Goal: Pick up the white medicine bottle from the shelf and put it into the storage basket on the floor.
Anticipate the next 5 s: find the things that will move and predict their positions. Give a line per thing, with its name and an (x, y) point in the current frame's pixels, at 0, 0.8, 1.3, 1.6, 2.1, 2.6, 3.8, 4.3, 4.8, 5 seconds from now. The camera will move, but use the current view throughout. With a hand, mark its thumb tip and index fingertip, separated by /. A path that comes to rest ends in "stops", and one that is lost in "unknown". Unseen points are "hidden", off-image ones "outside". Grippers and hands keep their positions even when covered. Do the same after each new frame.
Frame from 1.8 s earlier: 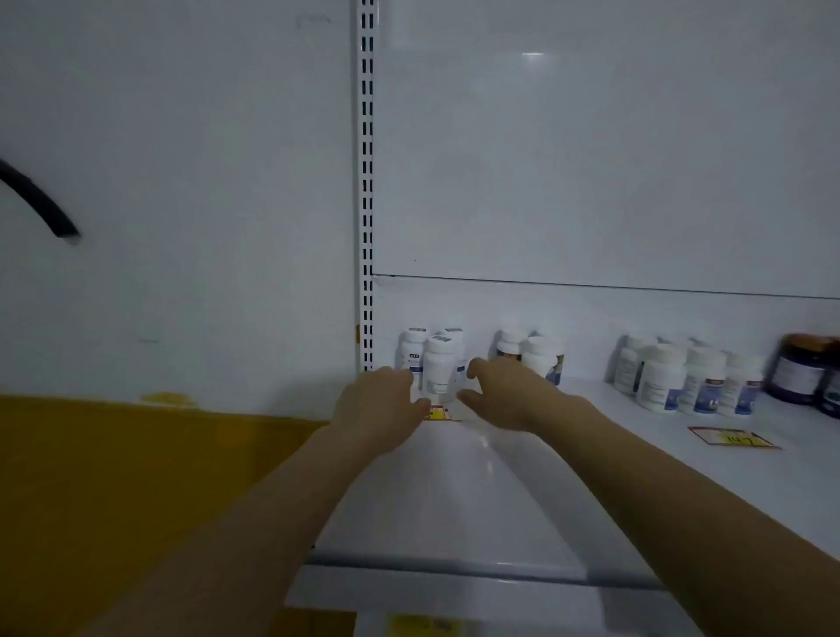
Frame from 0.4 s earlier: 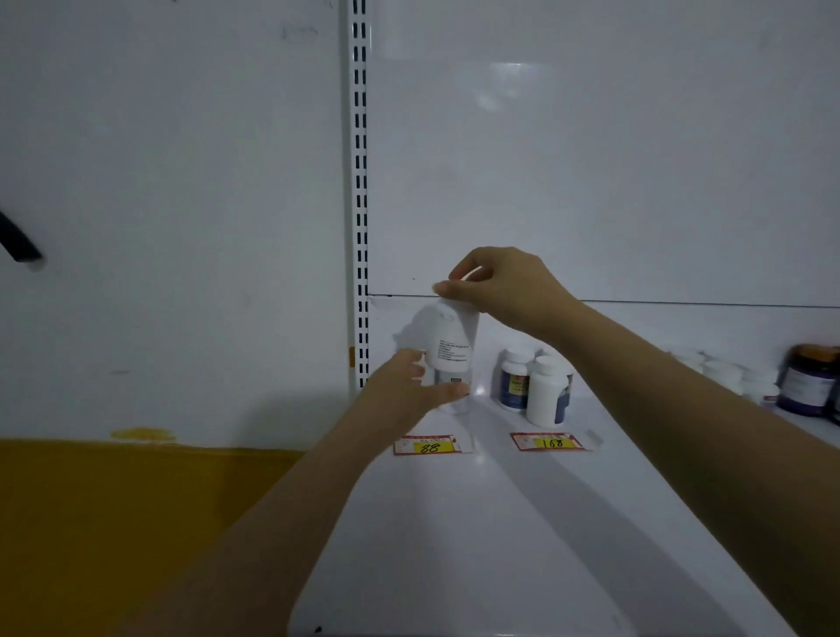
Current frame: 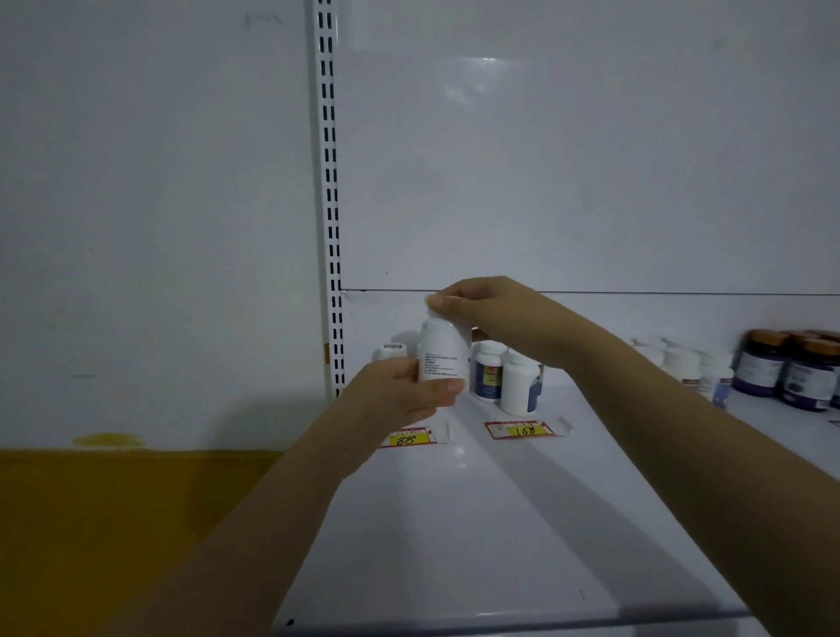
white medicine bottle with blue stripe: (445, 347) (437, 361) (445, 361) (461, 354) (464, 393) (275, 375) outside outside outside outside
left hand: (462, 387)/(447, 374) (448, 398)/(449, 394) (464, 406)/(451, 388) (441, 390)/(399, 367) (435, 421)/(397, 395) (240, 428)/(190, 418) outside outside outside outside
right hand: (428, 294)/(427, 308) (429, 305)/(427, 322) (435, 319)/(443, 318) (444, 320)/(457, 298) (451, 363)/(454, 347) (251, 346)/(276, 333) outside outside outside outside

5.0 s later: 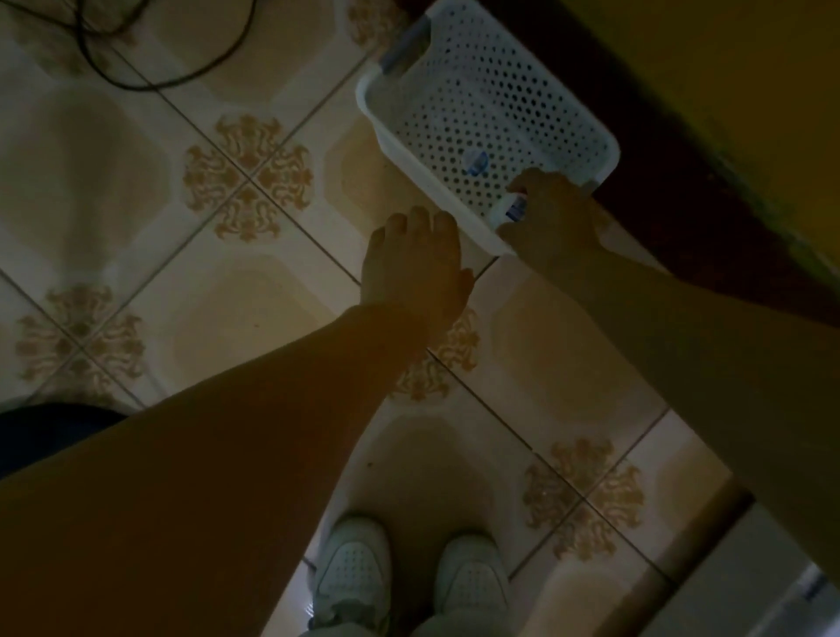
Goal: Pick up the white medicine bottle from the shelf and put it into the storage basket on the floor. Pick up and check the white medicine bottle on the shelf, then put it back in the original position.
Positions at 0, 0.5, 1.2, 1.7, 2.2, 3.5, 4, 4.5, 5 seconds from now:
white medicine bottle with blue stripe: (508, 213) (526, 207) (526, 207) (526, 207) hidden hidden hidden hidden hidden
left hand: (472, 263)/(439, 225) (481, 243)/(432, 196) unknown
right hand: (507, 220)/(512, 184) (510, 164)/(529, 126) unknown

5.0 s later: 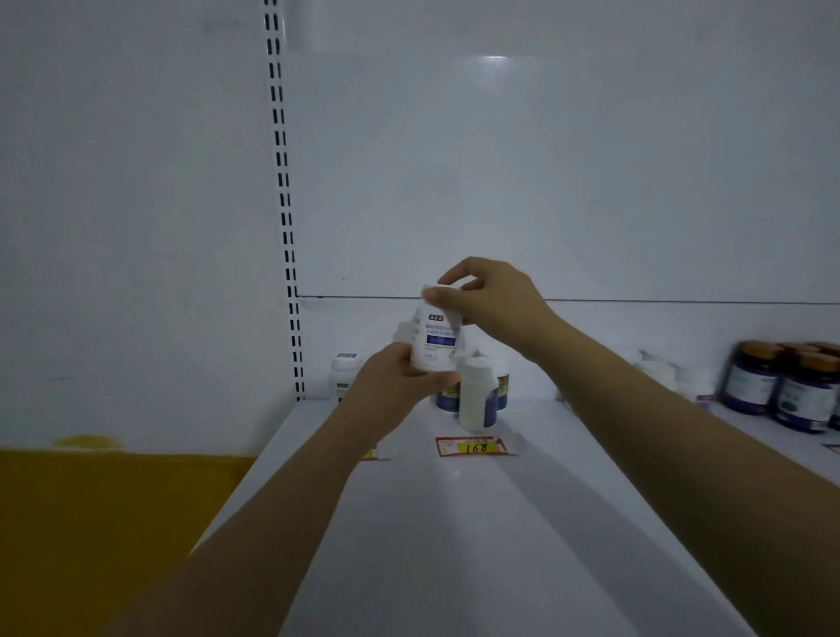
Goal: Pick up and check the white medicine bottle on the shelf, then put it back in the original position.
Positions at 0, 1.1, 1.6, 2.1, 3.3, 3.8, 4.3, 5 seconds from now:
white medicine bottle with blue stripe: (437, 330) (429, 364) (429, 362) (436, 363) (438, 350) (425, 351) (438, 337) (438, 355)
left hand: (459, 368)/(439, 352) (440, 402)/(431, 391) (442, 396)/(433, 383) (444, 399)/(435, 377) (449, 389)/(430, 359) (428, 389)/(410, 344) (443, 378)/(433, 344) (445, 388)/(429, 369)
right hand: (424, 284)/(437, 283) (428, 322)/(429, 324) (442, 321)/(423, 320) (444, 323)/(432, 317) (452, 318)/(437, 311) (415, 351)/(422, 315) (431, 308)/(435, 296) (440, 326)/(433, 328)

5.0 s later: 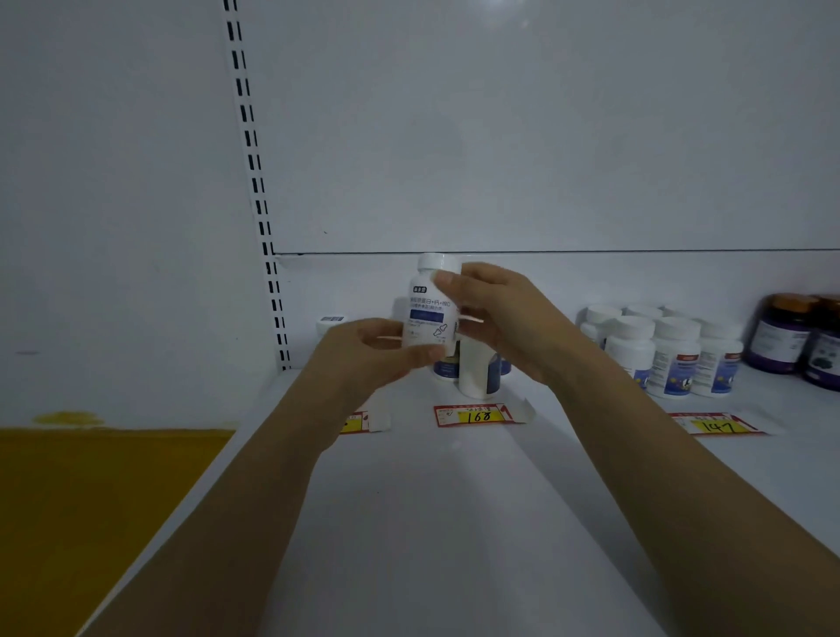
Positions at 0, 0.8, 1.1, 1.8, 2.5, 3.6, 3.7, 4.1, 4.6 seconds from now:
white medicine bottle with blue stripe: (432, 305) (372, 300) (359, 339) (366, 331) stops
white medicine bottle with blue stripe: (329, 327) (329, 327) (329, 327) (305, 350) (292, 229) (445, 301) (443, 302) (435, 307) (432, 322)
left hand: (443, 350)/(424, 330) (361, 371)/(335, 341) (345, 428)/(291, 393) (353, 458)/(279, 408) (391, 367)/(353, 335) (464, 343)/(450, 323) (464, 347)/(448, 324) (464, 351)/(449, 328) (464, 364)/(443, 333)
right hand: (435, 278)/(429, 283) (378, 290)/(394, 289) (369, 328)/(383, 321) (306, 310)/(328, 301) (314, 217)/(345, 204) (448, 258)/(438, 257) (447, 259)/(437, 256) (449, 259)/(438, 254) (442, 261)/(439, 257)

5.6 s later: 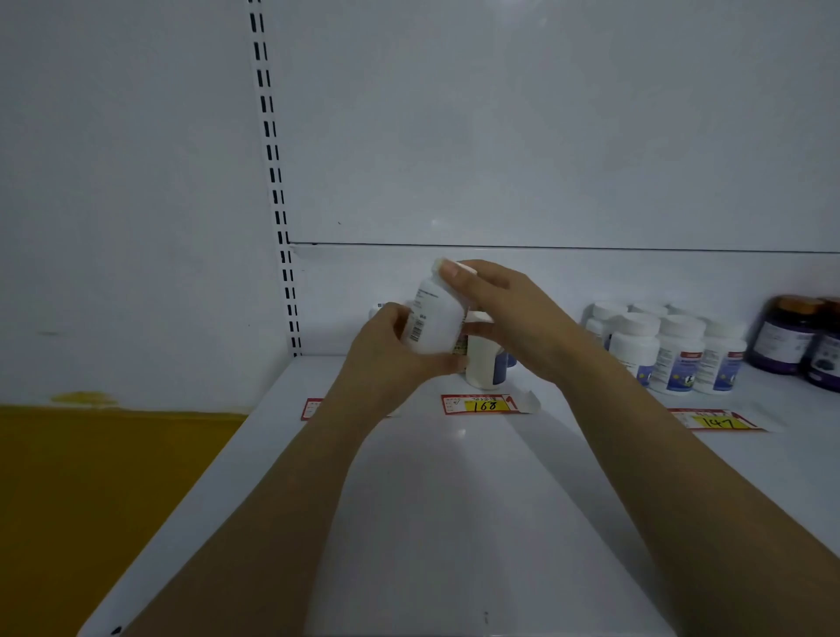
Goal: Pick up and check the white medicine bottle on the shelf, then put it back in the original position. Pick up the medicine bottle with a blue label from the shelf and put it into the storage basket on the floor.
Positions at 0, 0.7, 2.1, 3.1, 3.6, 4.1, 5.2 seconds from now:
white medicine bottle with blue stripe: (437, 310) (462, 299) (459, 296) (369, 326) (333, 331) (341, 336) (352, 335)
medicine bottle with blue and yellow label: (486, 355) (486, 355) (486, 355) (486, 355) (486, 355) (486, 355) (504, 351)
left hand: (468, 352)/(432, 315) (481, 348)/(459, 318) (472, 320)/(458, 316) (396, 360)/(364, 333) (358, 434)/(284, 391) (361, 437)/(292, 392) (537, 449)/(448, 392)
right hand: (444, 266)/(431, 279) (473, 263)/(454, 256) (457, 246)/(446, 275) (360, 284)/(366, 289) (326, 303)/(339, 299) (334, 306)/(344, 299) (467, 317)/(480, 303)

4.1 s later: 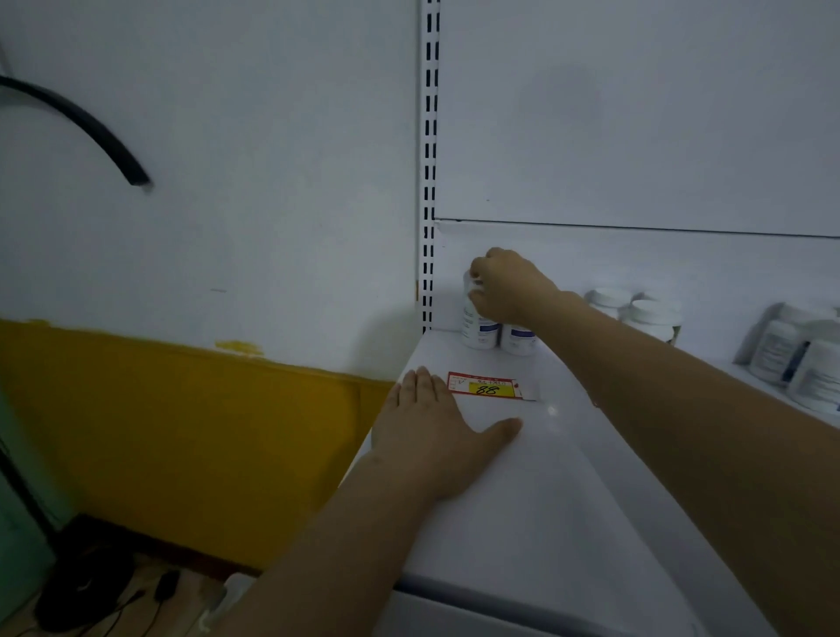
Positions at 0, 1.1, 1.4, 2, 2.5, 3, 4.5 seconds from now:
medicine bottle with blue and yellow label: (647, 324) (686, 348) (765, 303) outside outside outside (684, 342)
left hand: (510, 417)/(435, 363) (719, 460)/(599, 383) (738, 426)/(649, 364) (786, 363)/(715, 327) (797, 360)/(731, 319) (788, 375)/(715, 323) (574, 393)/(523, 370)
right hand: (474, 284)/(481, 278) (624, 306)/(635, 291) (675, 250)/(669, 224) (769, 269)/(733, 258) (774, 262)/(742, 243) (778, 267)/(745, 249) (589, 283)/(578, 258)

